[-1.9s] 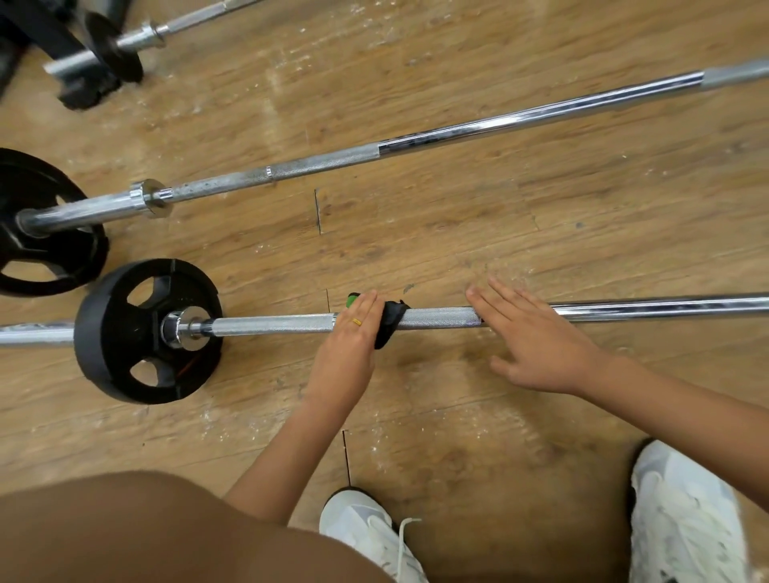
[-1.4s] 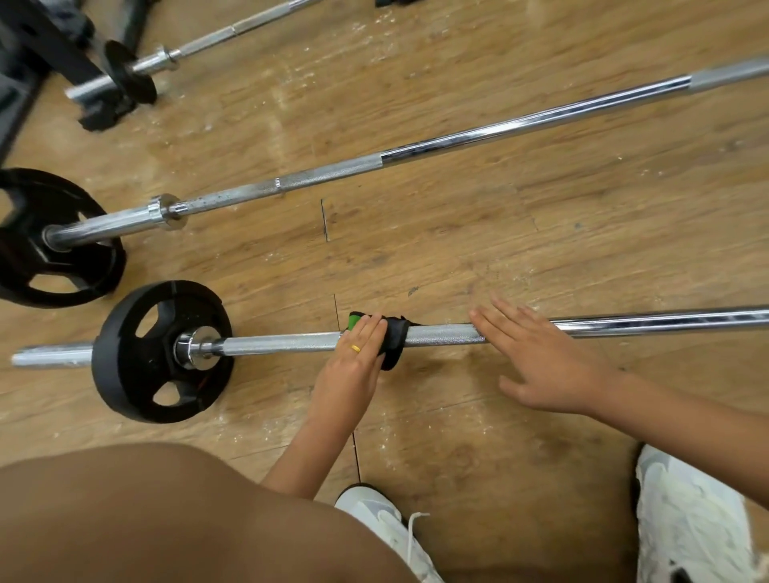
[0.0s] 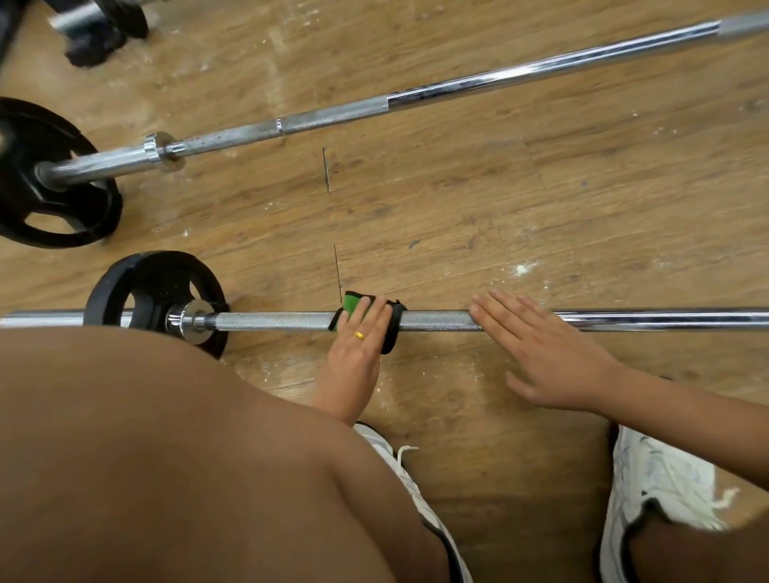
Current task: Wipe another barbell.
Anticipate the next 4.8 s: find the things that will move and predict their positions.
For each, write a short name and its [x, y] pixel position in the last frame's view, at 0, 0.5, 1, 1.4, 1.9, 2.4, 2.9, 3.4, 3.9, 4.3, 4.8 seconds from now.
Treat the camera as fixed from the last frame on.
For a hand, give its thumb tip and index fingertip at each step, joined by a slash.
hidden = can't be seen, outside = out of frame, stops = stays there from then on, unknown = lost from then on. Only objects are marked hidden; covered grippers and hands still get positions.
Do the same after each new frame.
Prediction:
green and black cloth: [380, 317] [355, 290] [389, 246] [400, 234] [418, 231] [347, 242] [303, 249] [325, 249] [314, 253] [319, 254] [317, 263]
barbell with small black plate: [451, 321] [441, 289] [452, 253] [455, 237] [463, 235] [432, 247] [396, 252] [396, 250] [375, 254] [364, 253] [367, 262]
left hand: [364, 341]/[382, 305] [325, 307]/[344, 276] [402, 277]/[397, 241] [371, 249]/[401, 215] [388, 257]/[418, 222] [347, 266]/[360, 234] [306, 273]/[312, 238] [319, 275]/[333, 240] [303, 280]/[320, 239] [304, 277]/[311, 235] [303, 263]/[301, 235]
right hand: [511, 376]/[481, 305] [502, 337]/[477, 275] [488, 289]/[473, 226] [491, 271]/[475, 212] [490, 270]/[472, 209] [464, 275]/[454, 217] [459, 298]/[436, 246] [448, 293]/[424, 235] [409, 271]/[388, 225] [405, 282]/[373, 229] [413, 293]/[382, 246]

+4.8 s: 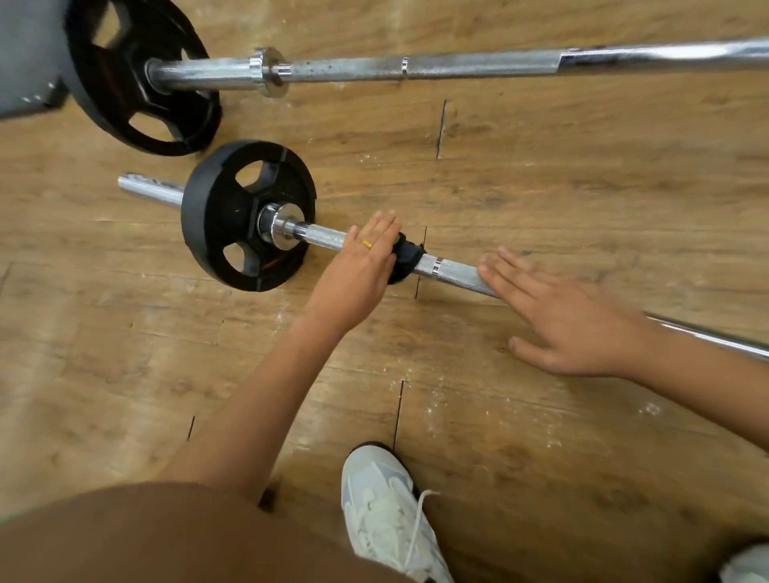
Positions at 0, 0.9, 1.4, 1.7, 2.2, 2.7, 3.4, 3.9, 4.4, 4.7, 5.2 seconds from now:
green and black cloth: [402, 256] [395, 265] [398, 268] [448, 274] [431, 279] [428, 320] [393, 299] [384, 277] [426, 292] [368, 282] [342, 271]
barbell with small black plate: [463, 275] [493, 288] [491, 285] [496, 283] [494, 292] [486, 334] [476, 323] [475, 310] [481, 309] [463, 306] [414, 294]
left hand: [386, 253]/[393, 218] [392, 258]/[388, 250] [391, 265]/[385, 252] [435, 281]/[430, 251] [408, 289]/[418, 250] [421, 334]/[416, 291] [379, 317]/[394, 285] [379, 304]/[394, 271] [403, 308]/[431, 283] [351, 290]/[367, 262] [334, 284]/[344, 257]
right hand: [510, 335]/[488, 262] [595, 318]/[575, 254] [579, 308]/[565, 251] [536, 313]/[530, 249] [533, 334]/[529, 258] [527, 381]/[520, 306] [530, 367]/[525, 295] [530, 352]/[527, 280] [531, 351]/[525, 279] [533, 356]/[506, 286] [474, 353]/[443, 293]

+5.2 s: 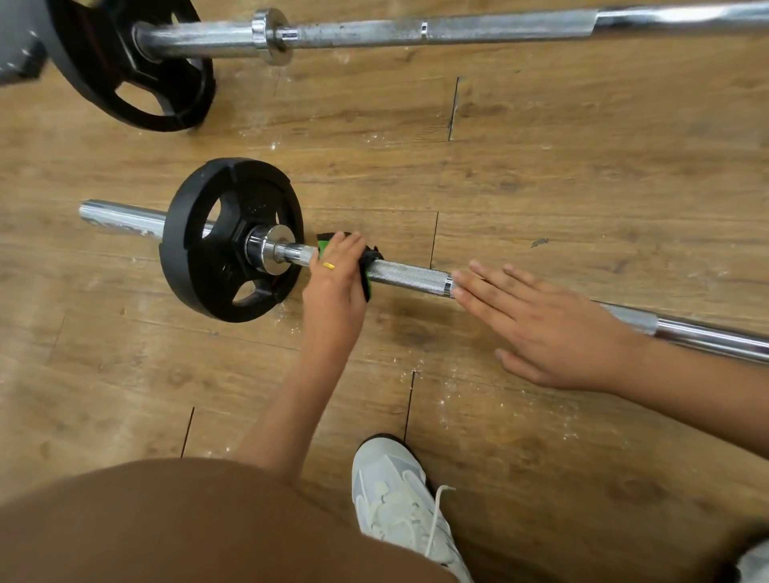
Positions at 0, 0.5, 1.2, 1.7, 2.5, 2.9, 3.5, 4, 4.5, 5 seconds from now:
green and black cloth: [356, 256] [343, 253] [377, 267] [346, 289] [373, 318] [362, 339] [355, 340] [333, 310] [349, 278] [340, 239]
barbell with small black plate: [433, 281] [431, 279] [431, 286] [424, 311] [423, 336] [414, 360] [415, 361] [422, 331] [428, 296] [437, 264]
left hand: [347, 271]/[357, 241] [341, 270]/[352, 242] [372, 291]/[382, 261] [351, 309]/[351, 278] [362, 334]/[369, 301] [355, 354]/[359, 326] [344, 348]/[356, 325] [320, 296]/[326, 273] [338, 281]/[348, 255] [334, 254]/[338, 226]
right hand: [497, 343]/[465, 281] [493, 344]/[463, 276] [487, 360]/[460, 286] [489, 395]/[455, 318] [488, 414]/[452, 335] [482, 429]/[447, 361] [485, 419]/[449, 360] [493, 380]/[457, 323] [499, 340]/[467, 280] [503, 325]/[483, 256]

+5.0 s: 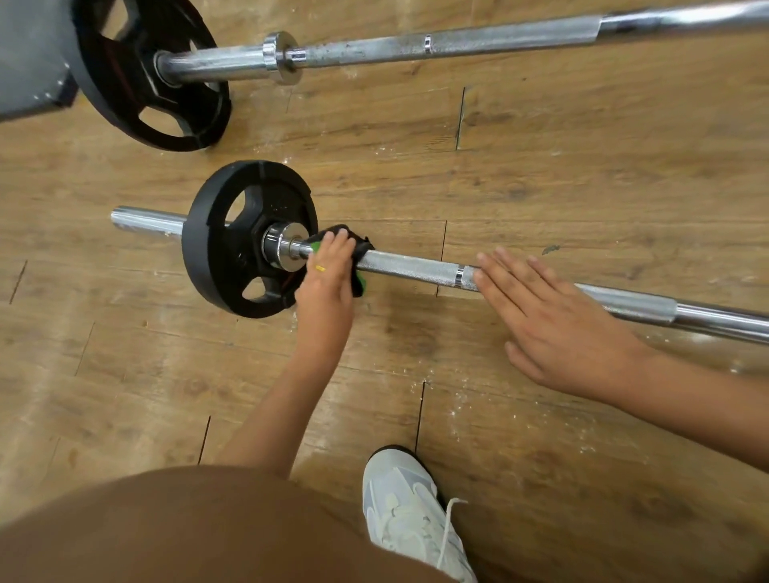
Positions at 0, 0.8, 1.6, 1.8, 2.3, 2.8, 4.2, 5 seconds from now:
green and black cloth: [348, 251] [354, 224] [335, 218] [340, 222] [329, 215] [333, 211] [303, 205] [196, 195]
barbell with small black plate: [445, 274] [450, 243] [449, 238] [451, 236] [449, 237] [353, 226] [352, 230] [331, 258]
left hand: [342, 266]/[346, 238] [358, 238]/[362, 213] [342, 244]/[334, 210] [335, 242]/[326, 195] [324, 250]/[336, 203] [318, 251]/[329, 199] [294, 245]/[300, 194] [186, 225]/[190, 183]
right hand: [513, 335]/[491, 265] [530, 307]/[491, 230] [394, 281]/[365, 231] [391, 278]/[365, 228] [390, 277]/[359, 227] [402, 265]/[362, 218] [385, 280]/[370, 213] [367, 315]/[353, 245]

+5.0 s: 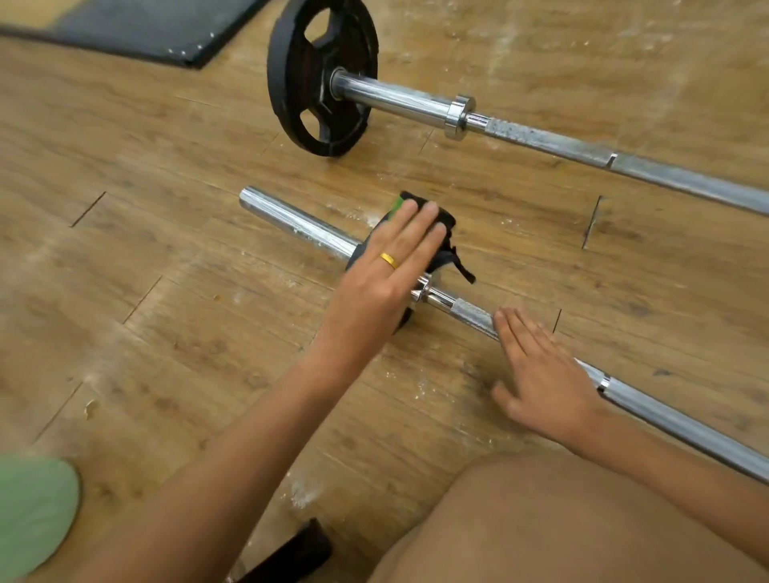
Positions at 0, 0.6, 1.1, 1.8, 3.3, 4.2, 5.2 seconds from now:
green and black cloth: [428, 233] [293, 228] [246, 255] [228, 248] [236, 226] [236, 223] [259, 207]
barbell with small black plate: [475, 316] [451, 324] [402, 348] [390, 362] [336, 334] [336, 327] [359, 302]
left hand: [402, 255]/[428, 222] [268, 254]/[287, 218] [227, 277]/[244, 249] [217, 263]/[221, 229] [244, 229]/[244, 221] [247, 227]/[251, 231] [273, 210]/[273, 204]
right hand: [497, 382]/[501, 312] [370, 244]/[373, 205] [323, 285]/[317, 230] [299, 285]/[302, 246] [320, 296]/[322, 267] [323, 303]/[348, 248] [337, 278]/[360, 213]

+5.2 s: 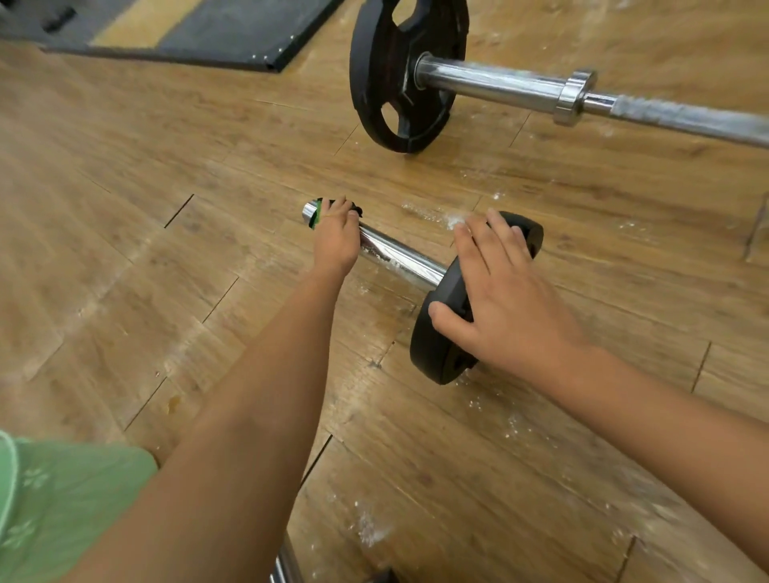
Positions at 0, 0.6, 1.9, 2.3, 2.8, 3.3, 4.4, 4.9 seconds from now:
green and black cloth: [335, 210] [356, 204] [368, 175] [382, 183] [386, 184] [406, 196] [386, 207] [388, 212]
barbell with small black plate: [454, 327] [501, 305] [497, 250] [499, 248] [498, 249] [498, 246] [473, 277] [478, 292]
left hand: [350, 214]/[349, 206] [361, 209]/[362, 192] [378, 180]/[381, 169] [388, 193]/[393, 175] [390, 196]/[397, 178] [412, 209]/[423, 189] [400, 218]/[404, 205] [400, 220]/[406, 208]
right hand: [430, 297]/[460, 218] [458, 267]/[490, 179] [475, 258]/[512, 166] [476, 256]/[514, 165] [475, 259]/[512, 168] [475, 259]/[514, 167] [460, 283]/[474, 222] [473, 231]/[503, 185]

